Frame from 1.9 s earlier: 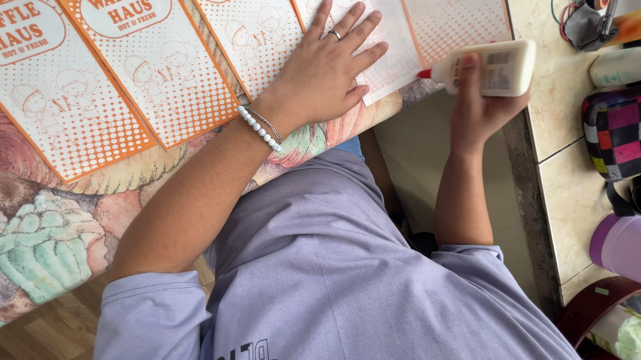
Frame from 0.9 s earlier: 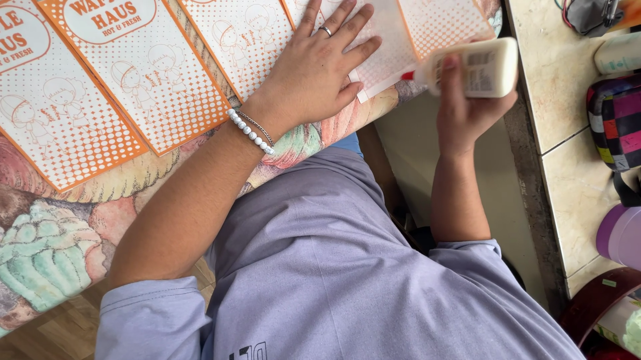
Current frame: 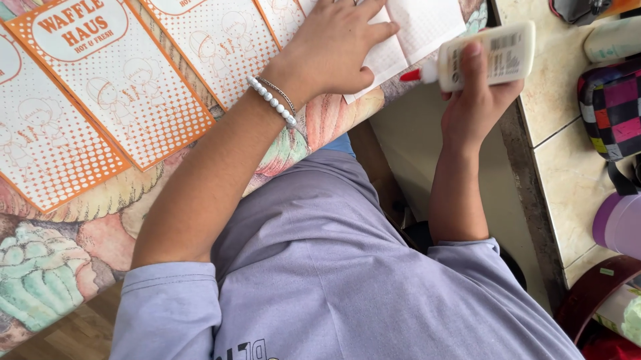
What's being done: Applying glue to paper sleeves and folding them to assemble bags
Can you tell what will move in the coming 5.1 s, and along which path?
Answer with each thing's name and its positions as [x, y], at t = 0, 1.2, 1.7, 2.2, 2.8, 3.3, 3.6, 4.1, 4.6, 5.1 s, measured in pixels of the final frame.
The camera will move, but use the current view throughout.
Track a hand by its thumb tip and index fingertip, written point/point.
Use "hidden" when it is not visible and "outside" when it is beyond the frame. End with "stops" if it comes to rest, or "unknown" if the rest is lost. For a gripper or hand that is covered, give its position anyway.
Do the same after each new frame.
white glue bottle with red tip: [483, 57] [433, 77] [408, 88] [407, 88] [405, 91] [433, 81] [440, 73] [442, 70] [425, 81] [479, 46]
left hand: [365, 72]/[396, 29] [335, 78]/[381, 32] stops
right hand: [472, 44]/[473, 43] [410, 69]/[439, 57] [385, 80]/[411, 65] [384, 83]/[414, 69] [384, 85]/[418, 73] [409, 74]/[447, 61] [417, 67]/[462, 57] [422, 64]/[463, 54] [405, 72]/[445, 61] [484, 32]/[473, 29]

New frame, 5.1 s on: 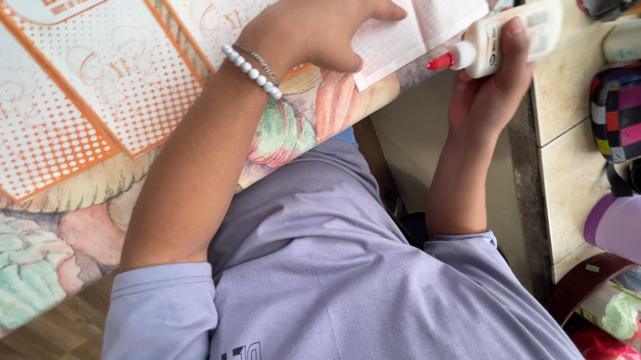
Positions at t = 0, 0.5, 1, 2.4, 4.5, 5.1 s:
white glue bottle with red tip: [508, 38] [496, 47] [496, 45] [462, 64] [552, 85] [528, 79]
white paper sleeve with orange print: [414, 20] [411, 23] [410, 23] [406, 25] [407, 8] outside
left hand: [347, 61]/[401, 11] [345, 62]/[396, 13] [344, 61]/[397, 13] [345, 62]/[397, 15] outside [309, 23]/[346, 15]
right hand: [517, 24]/[501, 20] [518, 26]/[493, 17] [501, 35]/[486, 22] [444, 51]/[477, 37] [558, 72]/[552, 64] [527, 68]/[529, 57]

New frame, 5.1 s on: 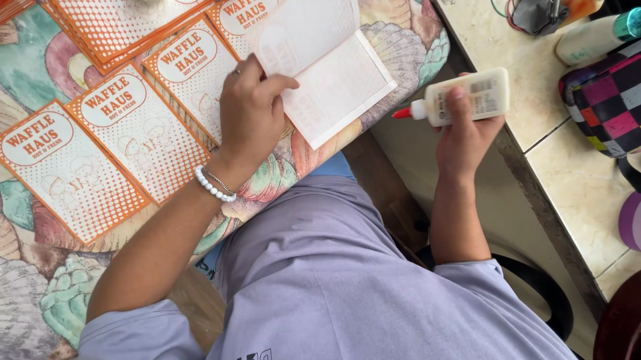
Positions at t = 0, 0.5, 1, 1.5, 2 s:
white glue bottle with red tip: [464, 98] [384, 116] [372, 119] [373, 119] [369, 126]
white paper sleeve with orange print: [325, 60] [325, 84] [329, 88] stops
left hand: [270, 93]/[294, 82] [303, 119]/[289, 98] [314, 140]/[287, 96] [314, 140]/[286, 100] [301, 138]/[284, 100]
right hand: [456, 90]/[461, 80] [367, 114]/[380, 100] [352, 117]/[368, 103] [353, 118]/[368, 104] [347, 126]/[366, 110]

